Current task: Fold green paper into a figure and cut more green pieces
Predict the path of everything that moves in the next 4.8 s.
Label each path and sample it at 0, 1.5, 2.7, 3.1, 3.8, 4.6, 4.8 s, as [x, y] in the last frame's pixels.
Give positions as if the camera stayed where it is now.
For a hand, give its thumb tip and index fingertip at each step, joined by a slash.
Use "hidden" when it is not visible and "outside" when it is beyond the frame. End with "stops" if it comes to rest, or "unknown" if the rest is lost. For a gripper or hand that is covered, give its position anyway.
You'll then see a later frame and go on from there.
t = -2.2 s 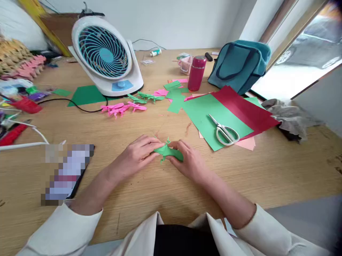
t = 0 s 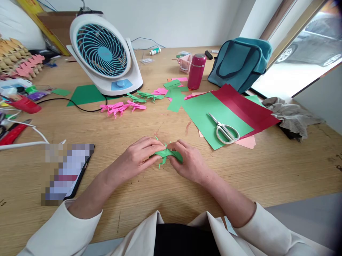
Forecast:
green folded paper figure front section with legs: [160, 154] [161, 154] [159, 153] [160, 155] [160, 156] [149, 146] [150, 140]
left hand: [160, 156]/[168, 152] [159, 156]/[167, 152] [158, 155]/[166, 150] [158, 156]/[168, 152] [159, 157]/[168, 153] [153, 149]/[159, 143] [161, 150]/[162, 148]

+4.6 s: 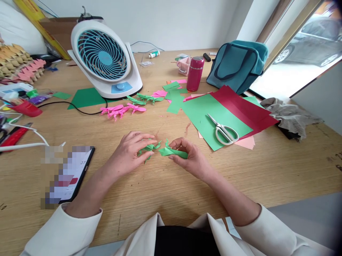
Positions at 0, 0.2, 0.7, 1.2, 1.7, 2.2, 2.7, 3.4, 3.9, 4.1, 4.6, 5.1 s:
green folded paper figure tail section: [171, 151] [171, 152] [171, 155] [169, 158] [170, 158] [170, 160] [170, 160] [169, 161] [168, 162] [167, 158] [168, 152] [169, 153]
left hand: [153, 151]/[159, 144] [161, 151]/[162, 149] [164, 154]/[162, 158] [162, 153]/[165, 153] [163, 154]/[165, 156] [162, 155]/[165, 156] [162, 156]/[164, 159] [161, 157]/[161, 160] [162, 157]/[159, 162] [157, 148]/[163, 150] [163, 152]/[162, 153] [159, 149]/[157, 146]
right hand: [170, 156]/[171, 149] [170, 157]/[170, 151] [167, 159]/[168, 155] [169, 157]/[169, 155] [169, 157]/[167, 156] [170, 158]/[166, 157] [171, 159]/[166, 159] [170, 160]/[165, 159] [170, 162]/[165, 160] [170, 159]/[167, 153] [168, 154]/[171, 147] [166, 155]/[172, 154]

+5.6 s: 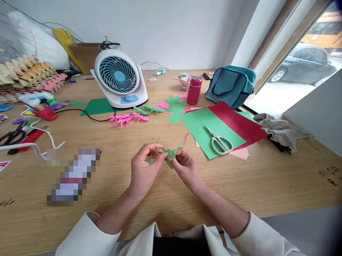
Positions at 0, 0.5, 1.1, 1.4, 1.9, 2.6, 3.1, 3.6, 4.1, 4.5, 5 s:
left hand: [165, 153]/[165, 150] [164, 156]/[166, 158] [165, 156]/[167, 155] [165, 156]/[169, 154] [168, 157]/[168, 155] [168, 155]/[167, 157] [160, 150]/[162, 147] [166, 154]/[165, 152] [150, 154]/[158, 146] [153, 157]/[157, 151] [155, 160]/[160, 152]
right hand: [168, 158]/[173, 159] [168, 159]/[168, 159] [168, 156]/[173, 157] [169, 156]/[174, 157] [167, 158]/[172, 158] [167, 157]/[172, 158] [167, 156]/[169, 151] [165, 161]/[173, 154] [170, 156]/[175, 152] [167, 160]/[171, 156] [167, 161]/[169, 158]

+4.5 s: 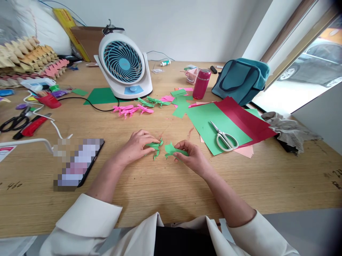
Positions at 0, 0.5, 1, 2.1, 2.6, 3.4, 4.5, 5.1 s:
green folded paper figure front section with legs: [154, 146] [157, 148] [161, 150] [163, 152] stops
left hand: [156, 149]/[161, 144] [160, 152]/[165, 145] [161, 152]/[168, 147] [163, 154]/[169, 149] stops

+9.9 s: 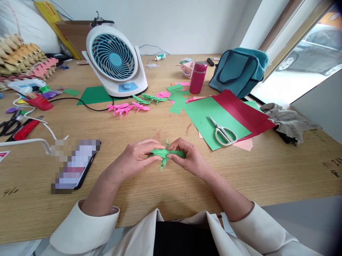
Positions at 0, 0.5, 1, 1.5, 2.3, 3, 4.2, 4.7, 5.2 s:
green folded paper figure front section with legs: [159, 152] [159, 152] [159, 153] [158, 153] [156, 147] [156, 149] [156, 149] [166, 132] [162, 131]
green folded paper figure tail section: [175, 154] [174, 154] [174, 155] [174, 155] [170, 153] [169, 158] [169, 158] [177, 145] [172, 151]
left hand: [160, 156]/[166, 150] [161, 156]/[168, 150] [161, 157]/[167, 151] [161, 158]/[166, 152] [156, 146]/[163, 135] [154, 142]/[158, 130] [144, 133]/[144, 125] [141, 128]/[146, 129] [172, 147]/[168, 147]
right hand: [168, 156]/[168, 152] [168, 158]/[167, 152] [168, 157]/[166, 153] [168, 158]/[167, 154] [168, 157]/[165, 147] [171, 151]/[171, 146] [167, 155]/[167, 147] [178, 138]/[180, 137] [172, 145]/[177, 141]

